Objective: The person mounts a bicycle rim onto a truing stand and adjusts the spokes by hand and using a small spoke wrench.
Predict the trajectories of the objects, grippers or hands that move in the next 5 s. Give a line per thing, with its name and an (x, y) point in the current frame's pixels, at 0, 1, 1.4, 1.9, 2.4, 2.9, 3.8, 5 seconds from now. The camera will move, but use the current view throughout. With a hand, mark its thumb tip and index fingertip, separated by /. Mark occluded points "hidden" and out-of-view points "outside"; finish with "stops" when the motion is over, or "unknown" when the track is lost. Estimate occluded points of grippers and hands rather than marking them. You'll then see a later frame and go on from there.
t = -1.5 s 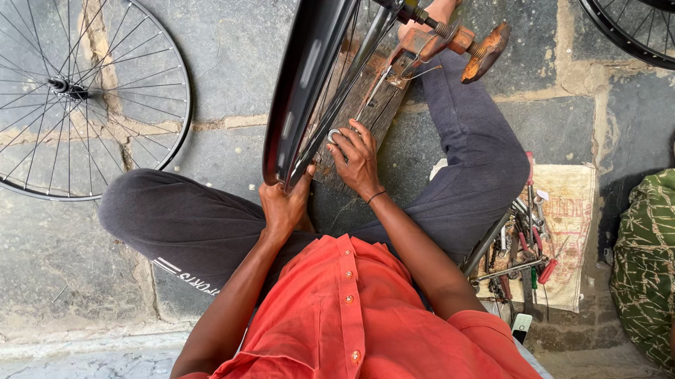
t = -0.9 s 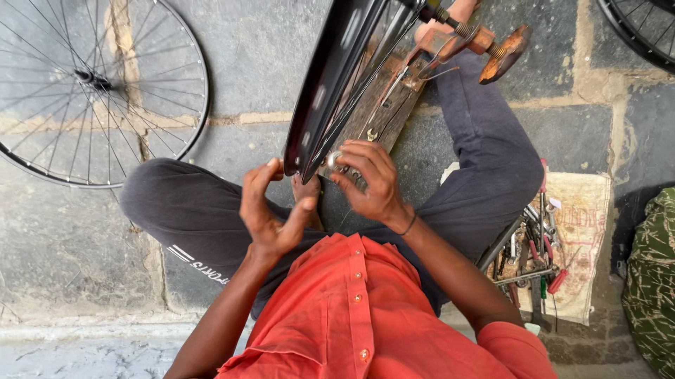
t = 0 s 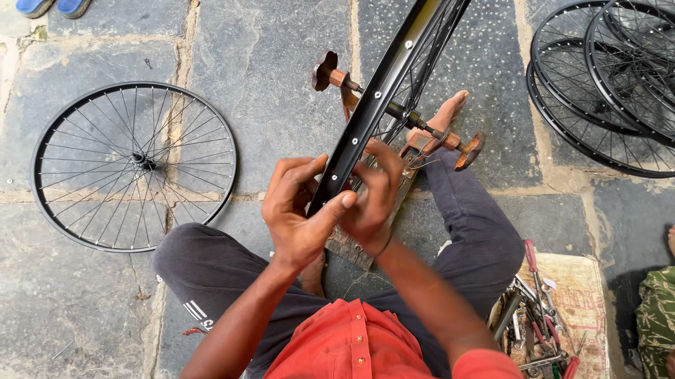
black spoked bicycle wheel: (385, 95) (382, 102) (387, 102) (387, 104) (373, 128) (344, 140) (342, 169) (337, 167)
small round metal spoke wrench: (356, 179) hidden hidden hidden (392, 203) (354, 222) stops
left hand: (352, 195)/(328, 159) (348, 195)/(326, 164) (353, 200)/(328, 167) (361, 187)/(338, 146) (282, 207)/(309, 214) (283, 247)/(287, 245) (312, 245)/(305, 240) (311, 241)/(305, 240)
right hand: (335, 185)/(358, 163) (338, 184)/(321, 148) (332, 183)/(338, 158) (348, 190)/(356, 160) (389, 200)/(388, 204) (337, 215)/(359, 234) stops

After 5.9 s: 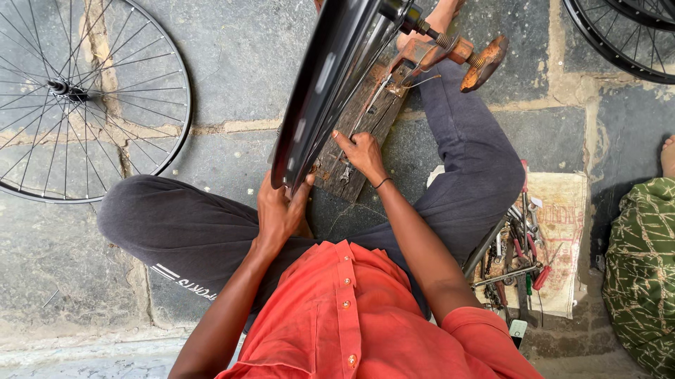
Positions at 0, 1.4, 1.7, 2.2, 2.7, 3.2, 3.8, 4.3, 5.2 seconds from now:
black spoked bicycle wheel: (332, 84) (395, 9) (377, 3) (390, 2) (378, 20) (333, 79) (337, 84) (340, 86) (345, 89)
small round metal spoke wrench: (352, 140) hidden (350, 102) (363, 80) (377, 59) (355, 151) (355, 142) stops
left hand: (309, 179)/(298, 171) (341, 147)/(305, 81) (342, 159)/(287, 70) (346, 158)/(302, 92) (356, 125)/(303, 32) (240, 166)/(259, 168) (315, 183)/(305, 170) (316, 182)/(309, 172) (311, 193)/(295, 178)
right hand: (335, 136)/(356, 155) (335, 157)/(361, 104) (334, 104)/(344, 61) (315, 96)/(332, 60) (371, 81)/(387, 46) (348, 148)/(361, 162) (339, 136)/(360, 155) (338, 135)/(360, 156) (342, 133)/(365, 153)

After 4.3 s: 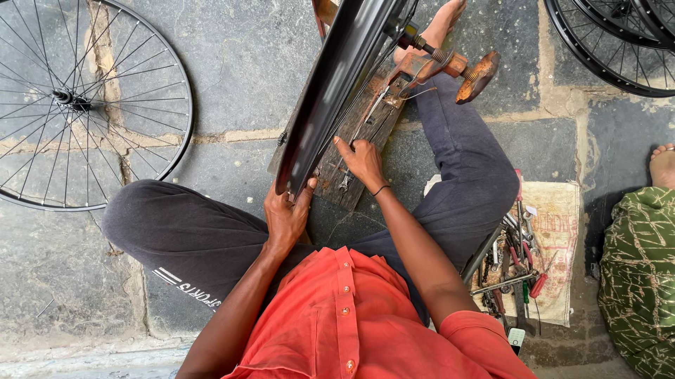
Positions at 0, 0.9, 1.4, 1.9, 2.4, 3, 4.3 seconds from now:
black spoked bicycle wheel: (337, 89) (343, 90) (345, 90) (369, 47) (383, 24) (395, 17) (369, 68)
small round metal spoke wrench: (353, 146) (356, 144) (358, 147) (338, 142) hidden hidden (391, 179)
left hand: (314, 183)/(307, 173) (310, 190)/(294, 175) (305, 199)/(285, 182) (332, 170)/(268, 106) (347, 155)/(328, 95) (356, 149)/(322, 106) (295, 105)/(290, 115)
right hand: (335, 140)/(357, 160) (339, 138)/(362, 157) (349, 147)/(365, 149) (337, 149)/(324, 93) (330, 151)/(357, 110) (333, 140)/(317, 96) (394, 179)/(394, 180)

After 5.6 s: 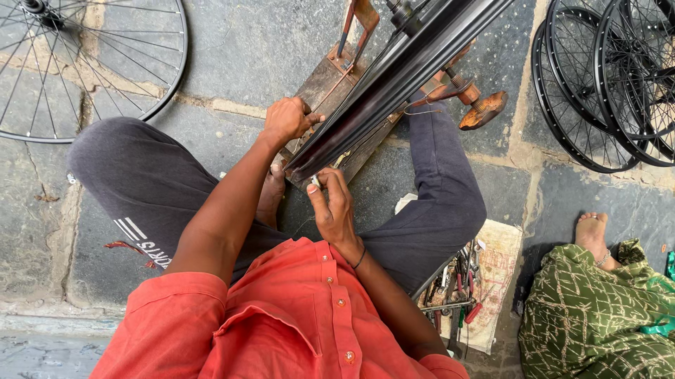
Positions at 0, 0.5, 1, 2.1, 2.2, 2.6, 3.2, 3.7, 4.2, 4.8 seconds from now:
black spoked bicycle wheel: (392, 74) (384, 78) (355, 99) (354, 98) (360, 97) (453, 112) (423, 111) (390, 110) (347, 102) (360, 96)
small round metal spoke wrench: (316, 181) (328, 163) (326, 158) (327, 154) (327, 155) (330, 157) (332, 153) stops
left hand: (326, 118)/(306, 121) (314, 115)/(305, 115) (267, 173)/(271, 168) (309, 183)/(301, 175) (310, 183)/(301, 178) (381, 154)/(369, 101) (410, 156)/(394, 92) (361, 169)/(343, 128) (311, 180)/(304, 171) (314, 183)/(308, 171)
right hand: (314, 184)/(316, 183) (327, 164)/(332, 153) (325, 164)/(328, 154) (326, 164)/(328, 154) (326, 164)/(329, 154) (328, 165)/(331, 155) (332, 169)/(332, 160) (330, 171)/(329, 155) (327, 161)/(330, 151) (328, 159)/(331, 148)

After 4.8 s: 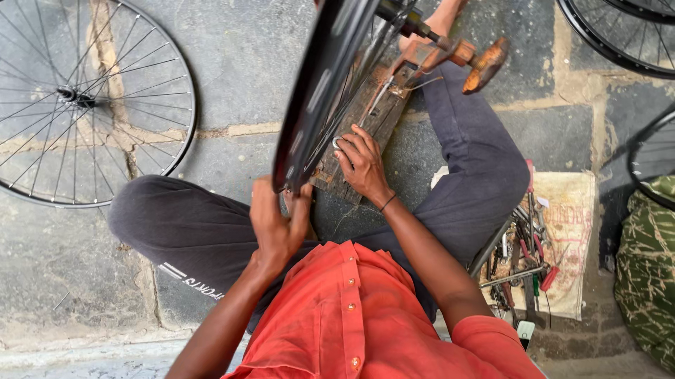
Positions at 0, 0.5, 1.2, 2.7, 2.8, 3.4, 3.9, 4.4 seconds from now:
black spoked bicycle wheel: (329, 84) (331, 78) (397, 10) outside outside outside (439, 9) (428, 4)
small round metal spoke wrench: (337, 143) (336, 143) hidden (373, 144) (367, 135) (384, 134) (398, 133) (390, 124)
left hand: (308, 184)/(297, 174) (296, 195)/(284, 183) (351, 143)/(319, 97) (371, 173)/(326, 105) (370, 172)/(330, 119) (367, 191)/(326, 132) (385, 181)/(343, 74) (366, 168)/(318, 99)
right hand: (339, 152)/(340, 141) (337, 157)/(338, 146) (357, 137)/(331, 84) (372, 143)/(360, 56) (368, 147)/(330, 76) (326, 161)/(328, 125) (385, 131)/(402, 76) (378, 124)/(376, 80)

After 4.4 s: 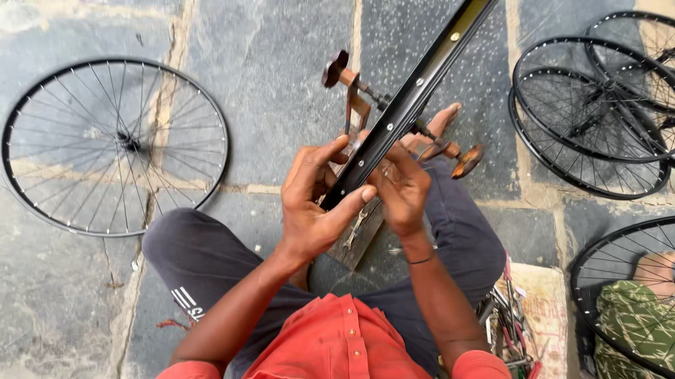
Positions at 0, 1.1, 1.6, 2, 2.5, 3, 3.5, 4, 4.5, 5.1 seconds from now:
black spoked bicycle wheel: (411, 100) (435, 84) (389, 115) (360, 147) (347, 161) (349, 158) (350, 156) (385, 123) (396, 109) (388, 120)
small round metal spoke wrench: (384, 171) (410, 140) (353, 218) (346, 214) (344, 216) (343, 216) (339, 214) (355, 184) (379, 165) (405, 145)
left hand: (369, 189)/(344, 140) (402, 169)/(382, 92) (281, 213)/(290, 214) (292, 243)/(296, 238) (306, 237)/(298, 227) (314, 232)/(307, 226) (305, 243)/(287, 218) (350, 200)/(330, 164) (357, 198)/(331, 155) (381, 164)/(353, 106)
right hand: (376, 168)/(376, 142) (401, 172)/(409, 147) (344, 216)/(351, 226) (334, 210)/(346, 233) (331, 209)/(348, 230) (330, 209)/(347, 230) (336, 228)/(343, 219) (356, 186)/(337, 153) (339, 177)/(354, 151) (398, 167)/(406, 153)

